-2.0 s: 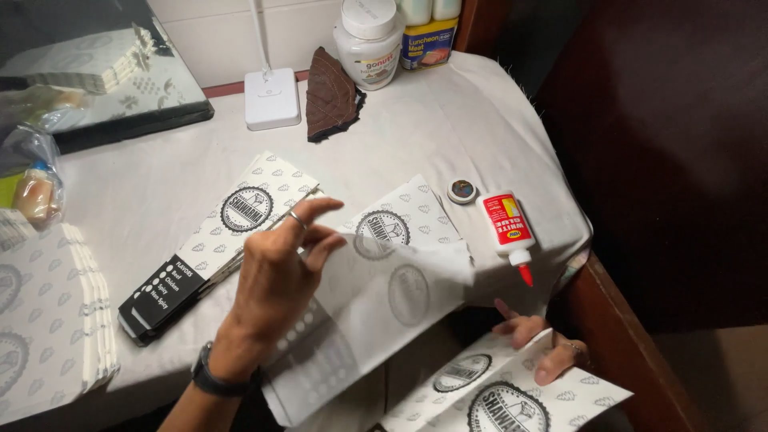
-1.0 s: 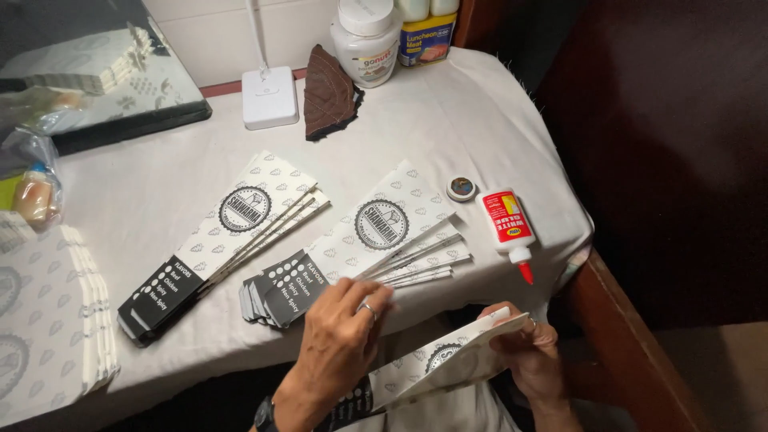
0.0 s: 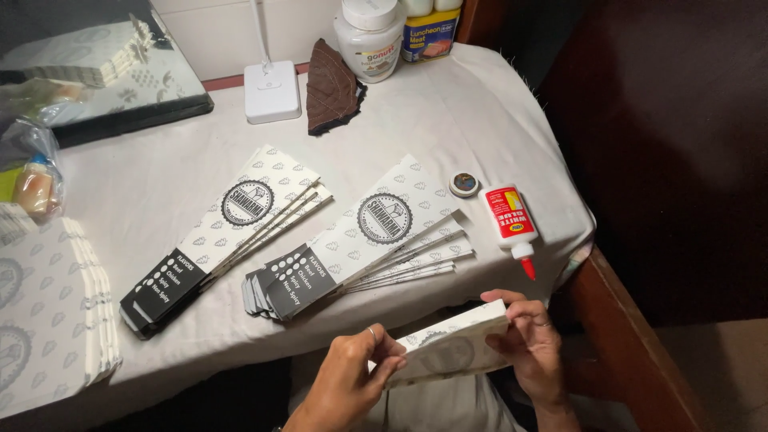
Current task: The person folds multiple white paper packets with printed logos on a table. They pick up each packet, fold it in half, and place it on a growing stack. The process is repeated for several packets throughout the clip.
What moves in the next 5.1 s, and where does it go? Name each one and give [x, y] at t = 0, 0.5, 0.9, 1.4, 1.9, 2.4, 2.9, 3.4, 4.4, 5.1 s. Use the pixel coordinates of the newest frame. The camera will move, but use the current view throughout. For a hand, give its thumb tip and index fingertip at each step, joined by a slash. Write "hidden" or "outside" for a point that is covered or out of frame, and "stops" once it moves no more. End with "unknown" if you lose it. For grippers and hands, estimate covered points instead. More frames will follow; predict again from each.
white printed paper packet: hidden hidden hidden [428, 352] [362, 285] [375, 233] [370, 242] [365, 241] [350, 253] [369, 252]
bunch of folded white paper packets: [442, 354] [443, 364] [442, 363] [440, 376] [532, 408] [524, 408] [508, 402] [413, 378] [414, 369] [463, 373]
left hand: [402, 359]/[393, 363] [401, 364]/[388, 346] [407, 368]/[386, 347] [412, 370]/[401, 368] [338, 223]/[338, 221] [400, 265]/[362, 227] [358, 278]/[353, 209] [351, 268]/[354, 226] [263, 301]/[235, 265] [385, 295]/[364, 195]
right hand: [490, 339]/[512, 322] [488, 341]/[505, 317] [486, 349]/[507, 332] [499, 359]/[486, 358] [614, 391]/[590, 397] [569, 375]/[551, 379] [565, 366]/[541, 373] [424, 342]/[420, 298] [412, 325]/[410, 284] [477, 333]/[484, 266]

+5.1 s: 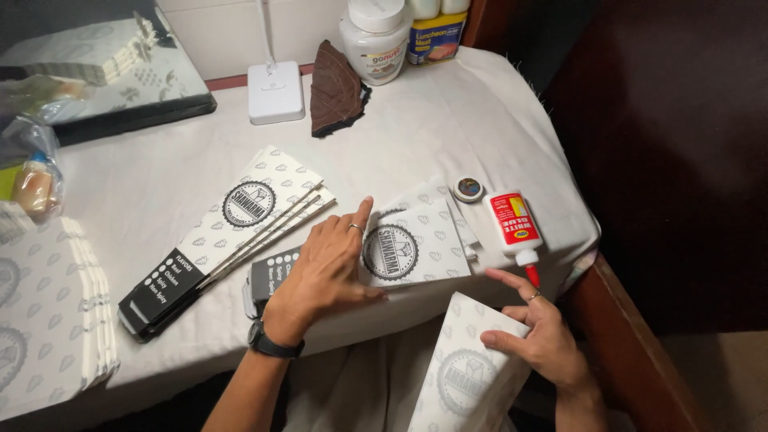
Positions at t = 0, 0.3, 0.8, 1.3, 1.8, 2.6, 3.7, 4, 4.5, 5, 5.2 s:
white printed paper packet: hidden hidden hidden hidden hidden [427, 344] [355, 235] stops
bunch of folded white paper packets: [466, 378] [464, 377] [413, 378] [440, 363] [440, 369] [457, 373] [453, 371] [447, 357] [448, 359] [443, 361] [443, 365]
left hand: [388, 298]/[368, 196] [393, 287]/[368, 197] [384, 265]/[377, 217] [313, 290]/[300, 247] [410, 377]/[401, 359] [405, 380]/[396, 384] [415, 375]/[412, 375] [411, 370]/[403, 373] [415, 376]/[400, 375] [400, 373]/[386, 377] [408, 378]/[382, 354]
right hand: [480, 338]/[489, 270] [478, 337]/[484, 269] [406, 344]/[403, 256] [438, 321]/[448, 235] [458, 335]/[464, 269] [497, 388]/[498, 372] [477, 336]/[477, 320] [485, 338]/[491, 309] [494, 347]/[513, 321] [490, 353]/[511, 334] [489, 354]/[506, 334]

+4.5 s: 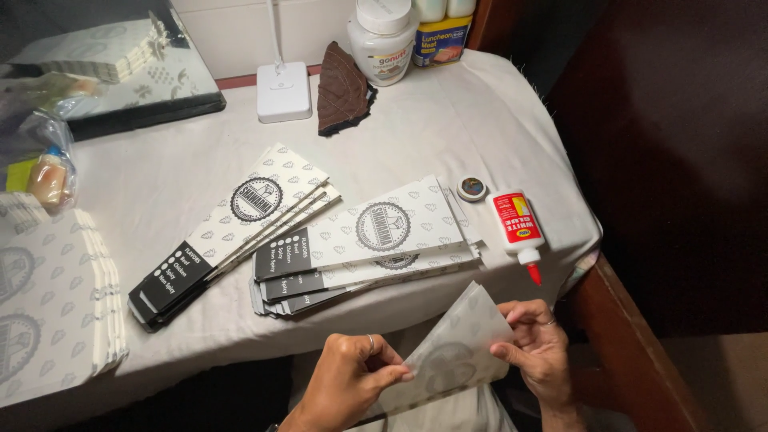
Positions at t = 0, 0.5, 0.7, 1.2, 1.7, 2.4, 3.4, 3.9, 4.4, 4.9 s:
white printed paper packet: hidden hidden hidden hidden [434, 344] [376, 236] [366, 253] [366, 253] [366, 253] hidden
white printed paper packet: hidden hidden hidden hidden hidden hidden hidden hidden [432, 337] [360, 244]
bunch of folded white paper packets: [449, 358] [444, 360] [444, 364] [443, 364] [448, 368] [563, 407] [459, 387] [455, 360] [474, 389] [510, 403]
left hand: [416, 374]/[401, 372] [401, 371]/[387, 374] [408, 376]/[383, 352] [414, 378]/[383, 349] [418, 386]/[390, 356] [353, 197]/[349, 195] [400, 299]/[369, 239] [418, 377]/[405, 379] [403, 364]/[390, 366] [340, 216]/[344, 219]
right hand: [494, 347]/[513, 322] [490, 353]/[511, 335] [489, 354]/[506, 335] [485, 365]/[503, 341] [485, 370]/[497, 339] [632, 373]/[590, 377] [510, 346]/[514, 336] [498, 345]/[513, 311] [537, 382]/[528, 394] [584, 369]/[544, 368]

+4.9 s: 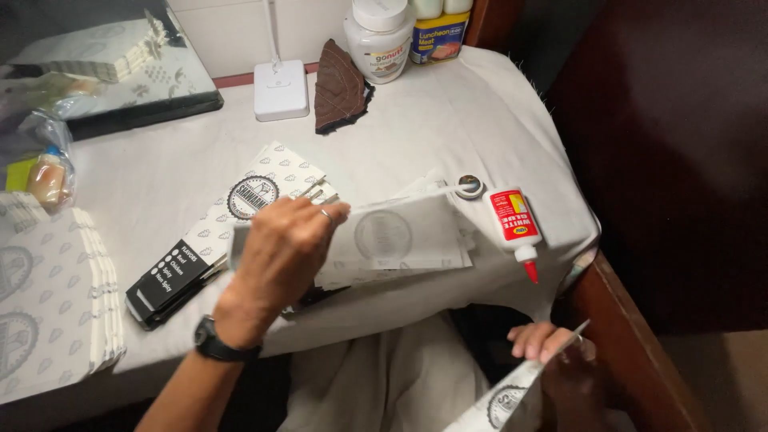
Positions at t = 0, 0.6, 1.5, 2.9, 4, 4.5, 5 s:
white printed paper packet: hidden hidden [443, 331] [367, 246] [361, 239] [361, 239] hidden
white printed paper packet: hidden hidden hidden hidden hidden [444, 317] [369, 245]
bunch of folded white paper packets: [510, 398] [457, 375] [460, 355] [495, 376] [452, 354] [489, 372] [551, 365]
left hand: [337, 212]/[341, 215] [419, 367]/[414, 369] [425, 384]/[397, 381] [358, 212]/[354, 223] [416, 371]/[399, 370] [410, 342]/[396, 344] [346, 236]/[342, 243]
right hand: [584, 364]/[544, 363] [496, 335]/[495, 320] [505, 349]/[521, 323] [570, 348]/[576, 345] [521, 342]/[531, 323] [567, 359]/[573, 348] [633, 311]/[602, 308]

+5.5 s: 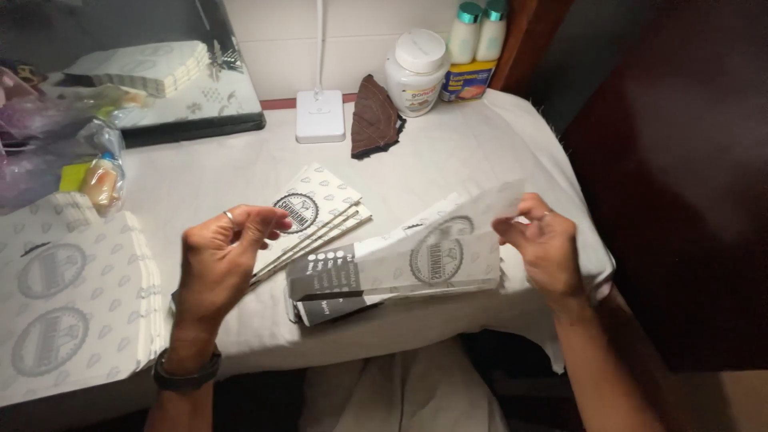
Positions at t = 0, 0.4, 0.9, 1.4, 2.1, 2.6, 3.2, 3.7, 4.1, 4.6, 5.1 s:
bunch of folded white paper packets: [408, 258] [401, 257] [391, 271] stops
bunch of folded white paper packets: [282, 228] [282, 228] [282, 228] [282, 228] [282, 228] [282, 228] [265, 239] [291, 229] [383, 307] [423, 370] [421, 375]
left hand: [274, 210]/[290, 218] [362, 293]/[347, 232] [360, 325]/[358, 238] [376, 322]/[368, 243] [333, 304]/[313, 263] [307, 279]/[296, 255] [275, 266]/[245, 237] [260, 242]/[256, 243] [326, 316]/[317, 313] [388, 373]/[367, 388] [381, 390]/[358, 402]
right hand: [497, 225]/[507, 221] [488, 230]/[468, 237] [444, 305]/[385, 233] [436, 309]/[386, 234] [444, 271]/[438, 227] [433, 261]/[423, 217] [414, 266]/[397, 232] [412, 247]/[413, 202] [463, 268]/[471, 220] [468, 324]/[472, 326] [460, 343]/[470, 337]

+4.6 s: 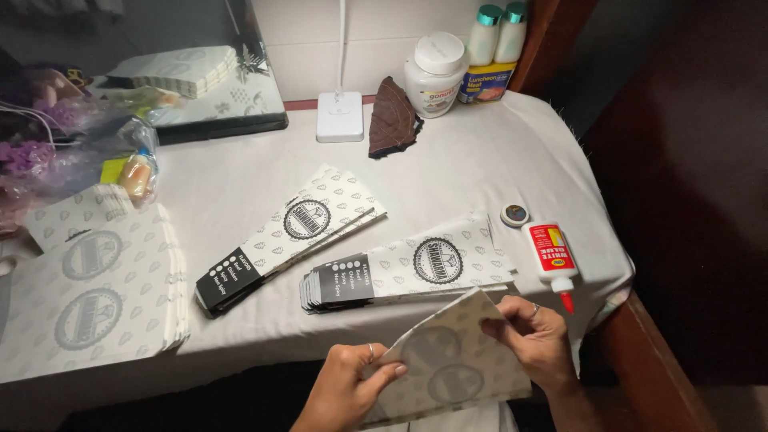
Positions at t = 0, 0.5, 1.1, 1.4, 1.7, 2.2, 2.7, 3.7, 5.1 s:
bunch of folded white paper packets: [438, 366] [436, 371] [438, 374] [428, 367] [437, 377] [435, 369] [434, 373] hidden [458, 388]
white printed paper packet: hidden hidden hidden hidden hidden hidden [447, 343] [420, 261] [407, 254]
left hand: [403, 366]/[382, 380] [396, 384]/[373, 394] [389, 385]/[389, 393] [391, 389]/[386, 388] [400, 399]/[390, 398] [410, 406]/[385, 408] [425, 407]/[400, 406] [406, 255]/[402, 265] [440, 398]/[435, 399]
right hand: [485, 324]/[489, 326] [477, 342]/[486, 337] [486, 338]/[488, 324] [483, 351]/[495, 344] [478, 356]/[485, 343] [481, 376]/[484, 325] [447, 387]/[440, 367] outside [477, 379]/[482, 381]

